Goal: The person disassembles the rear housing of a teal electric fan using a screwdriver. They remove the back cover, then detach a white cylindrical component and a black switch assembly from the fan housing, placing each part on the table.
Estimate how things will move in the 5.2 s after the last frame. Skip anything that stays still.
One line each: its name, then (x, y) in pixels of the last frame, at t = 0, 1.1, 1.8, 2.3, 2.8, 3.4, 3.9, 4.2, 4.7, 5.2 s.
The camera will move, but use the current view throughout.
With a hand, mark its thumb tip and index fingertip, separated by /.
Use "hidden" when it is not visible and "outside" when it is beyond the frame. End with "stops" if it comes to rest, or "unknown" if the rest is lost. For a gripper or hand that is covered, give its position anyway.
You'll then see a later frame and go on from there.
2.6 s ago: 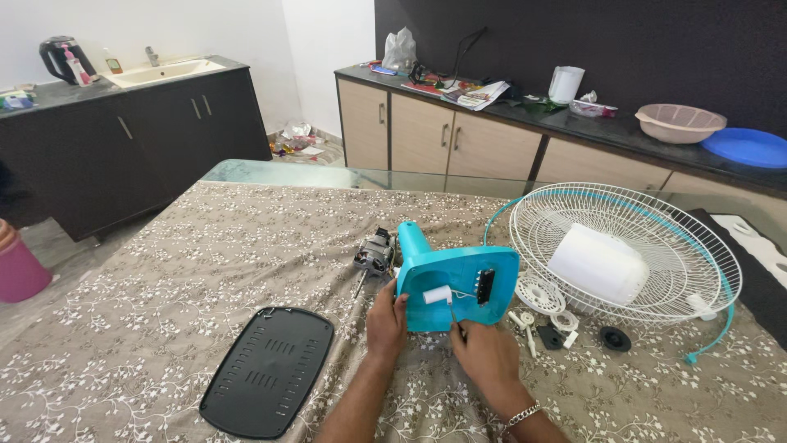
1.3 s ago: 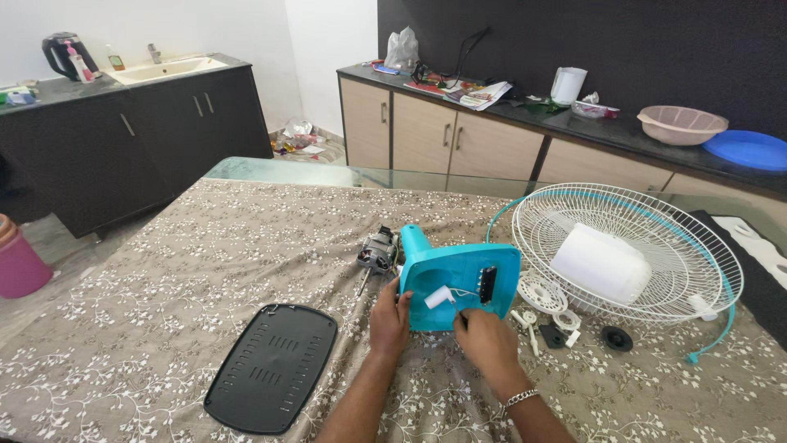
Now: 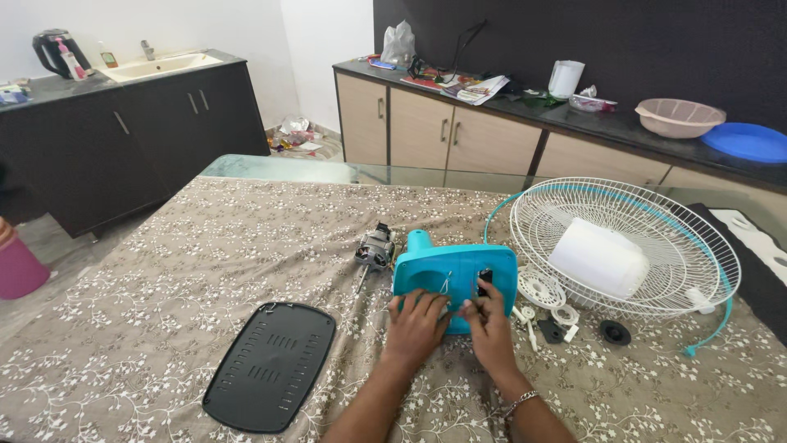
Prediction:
green-handled screwdriver: (480, 310) (462, 330) (454, 333) (454, 323) (454, 329) (454, 328) (454, 328) (451, 330) (451, 335) (467, 322)
right hand: (469, 305)/(476, 286) (450, 324)/(457, 316) (456, 325)/(448, 312) (445, 342)/(447, 328) (449, 345)/(443, 336) (454, 347)/(441, 332) (458, 351)/(438, 332) (444, 350)/(435, 335) (443, 350)/(433, 341) (459, 327)/(463, 316)

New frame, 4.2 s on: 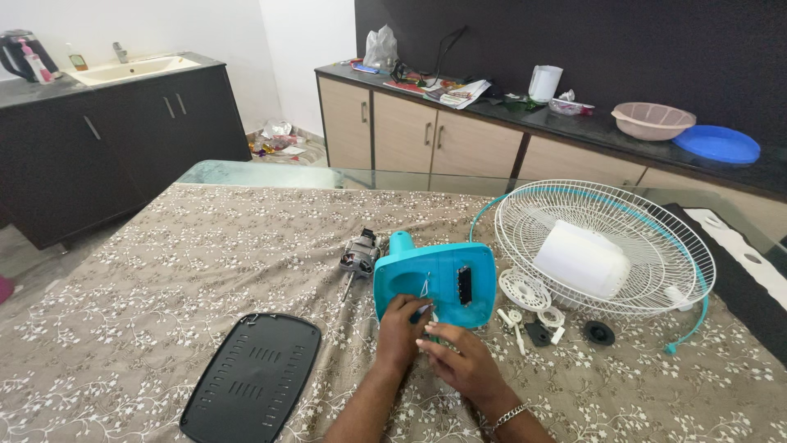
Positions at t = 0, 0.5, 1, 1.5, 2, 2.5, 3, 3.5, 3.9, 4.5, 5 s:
green-handled screwdriver: (440, 337) (441, 342) (457, 328) (443, 340) (458, 326) (468, 319) (446, 328) (443, 327) (446, 331) (444, 333) (444, 340)
white cylindrical capacitor with wires: (433, 316) (434, 319) (436, 319) (436, 318) (433, 321) (434, 318) (435, 322) (433, 322) (432, 321) (428, 326) (429, 334)
left hand: (430, 313)/(428, 301) (432, 313)/(432, 301) (433, 313)/(434, 301) (429, 312)/(431, 300) (434, 312)/(427, 306) (429, 311)/(430, 302) (433, 312)/(428, 300) (430, 312)/(425, 309) (426, 308)/(419, 303) (314, 338)/(316, 328) (306, 322)/(304, 313)
right hand: (434, 357)/(424, 343) (433, 357)/(423, 349) (448, 334)/(453, 322) (434, 346)/(441, 336) (445, 331)/(458, 321) (459, 318)/(459, 311) (441, 334)/(445, 320) (433, 332)/(440, 314) (433, 336)/(442, 316) (431, 339)/(435, 322) (430, 347)/(433, 323)

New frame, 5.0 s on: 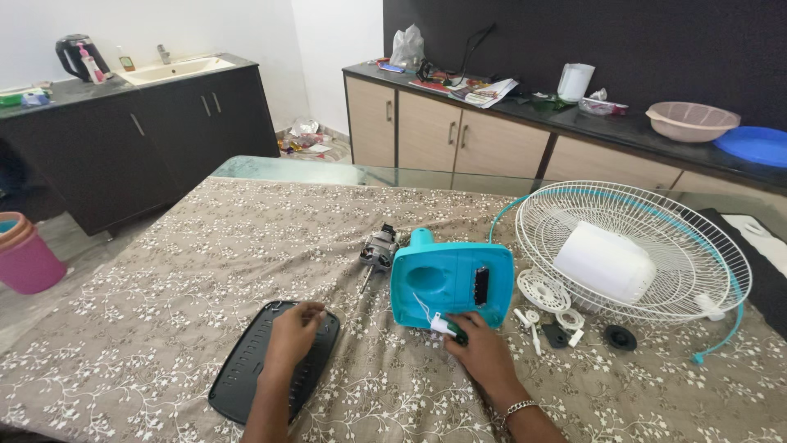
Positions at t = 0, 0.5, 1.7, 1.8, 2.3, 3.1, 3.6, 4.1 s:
green-handled screwdriver: (456, 332) (513, 300) (476, 332) (475, 332) (467, 336) (475, 337) (488, 351) (571, 377)
white cylindrical capacitor with wires: (441, 325) (442, 341) (456, 325) (456, 329) (449, 338) (369, 342) (469, 343) (551, 373)
left hand: (324, 311)/(322, 302) (439, 311)/(435, 298) (391, 356)/(394, 340) (395, 356)/(397, 338) (446, 335)/(450, 315) (374, 341)/(366, 320) (458, 337)/(439, 307) (398, 299)/(390, 281)
right hand: (443, 339)/(446, 316) (506, 297)/(497, 292) (462, 331)/(457, 322) (461, 330)/(452, 326) (461, 329)/(450, 338) (457, 340)/(454, 333) (467, 353)/(471, 339) (552, 387)/(558, 368)

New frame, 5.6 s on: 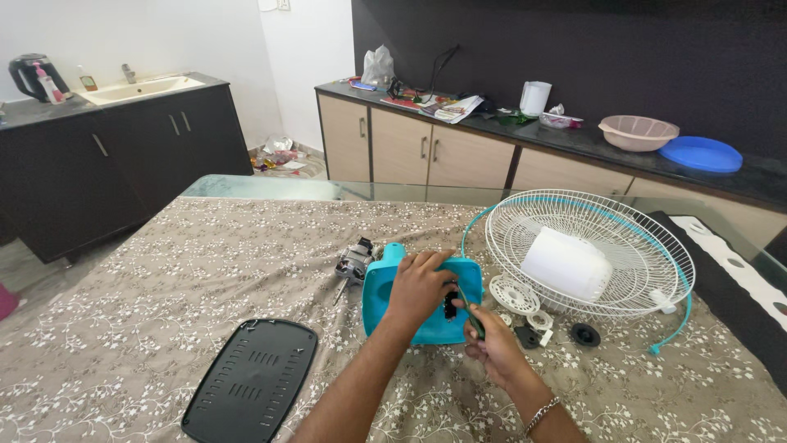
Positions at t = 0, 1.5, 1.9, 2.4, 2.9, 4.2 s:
green-handled screwdriver: (472, 319) (469, 296) (478, 302) (468, 310) (467, 300) (473, 311)
right hand: (475, 306)/(455, 304) (471, 298)/(467, 297) (466, 303)/(470, 297) (460, 324)/(460, 312) (464, 316)/(459, 303) (468, 322)/(461, 307)

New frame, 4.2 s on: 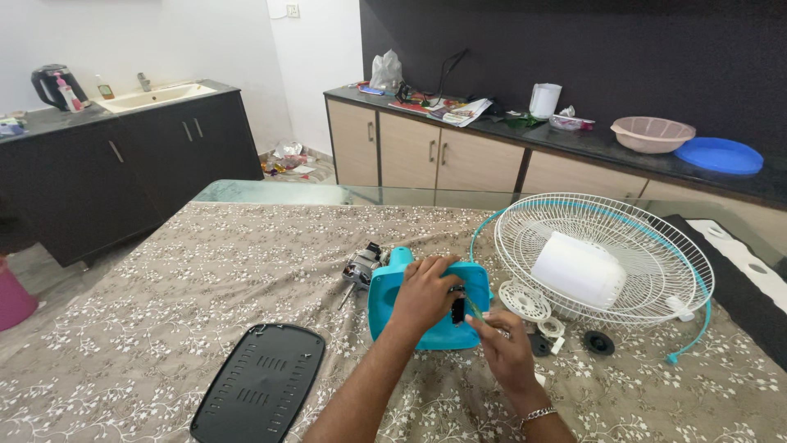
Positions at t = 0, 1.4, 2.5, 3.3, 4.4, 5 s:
green-handled screwdriver: (482, 319) (473, 320) (484, 329) (469, 333) (467, 324) (466, 326)
right hand: (476, 330)/(469, 315) (460, 337)/(459, 321) (472, 330)/(480, 317) (459, 339)/(464, 328) (459, 334)/(458, 314) (458, 331)/(458, 311)

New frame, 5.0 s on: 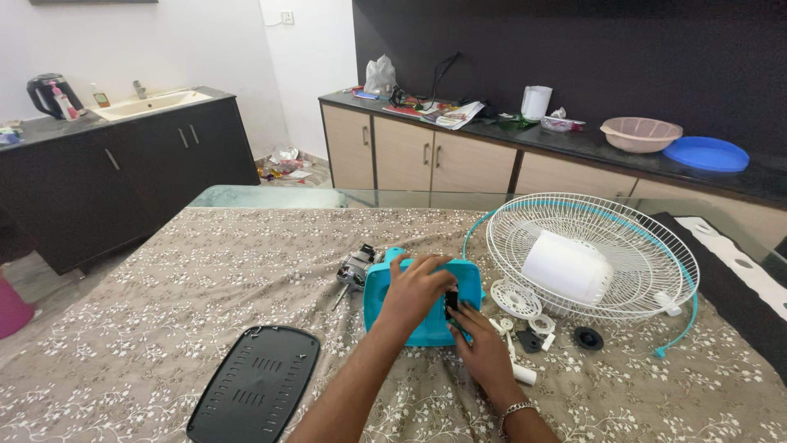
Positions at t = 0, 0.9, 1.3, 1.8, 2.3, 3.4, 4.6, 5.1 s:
green-handled screwdriver: (459, 322) (468, 337) (503, 343) (501, 328) (475, 341) (466, 357) (462, 333) (462, 332)
left hand: (448, 287)/(449, 282) (308, 356)/(301, 352) (360, 329)/(357, 325) (455, 327)/(439, 308) (450, 315)/(447, 312) (446, 321)/(445, 311) (445, 326)/(445, 309) (453, 327)/(444, 318)
right hand: (451, 328)/(451, 308) (457, 327)/(460, 318) (495, 325)/(485, 328) (505, 316)/(498, 312) (481, 330)/(470, 326) (468, 343)/(451, 343) (462, 338)/(462, 334) (458, 336)/(469, 331)

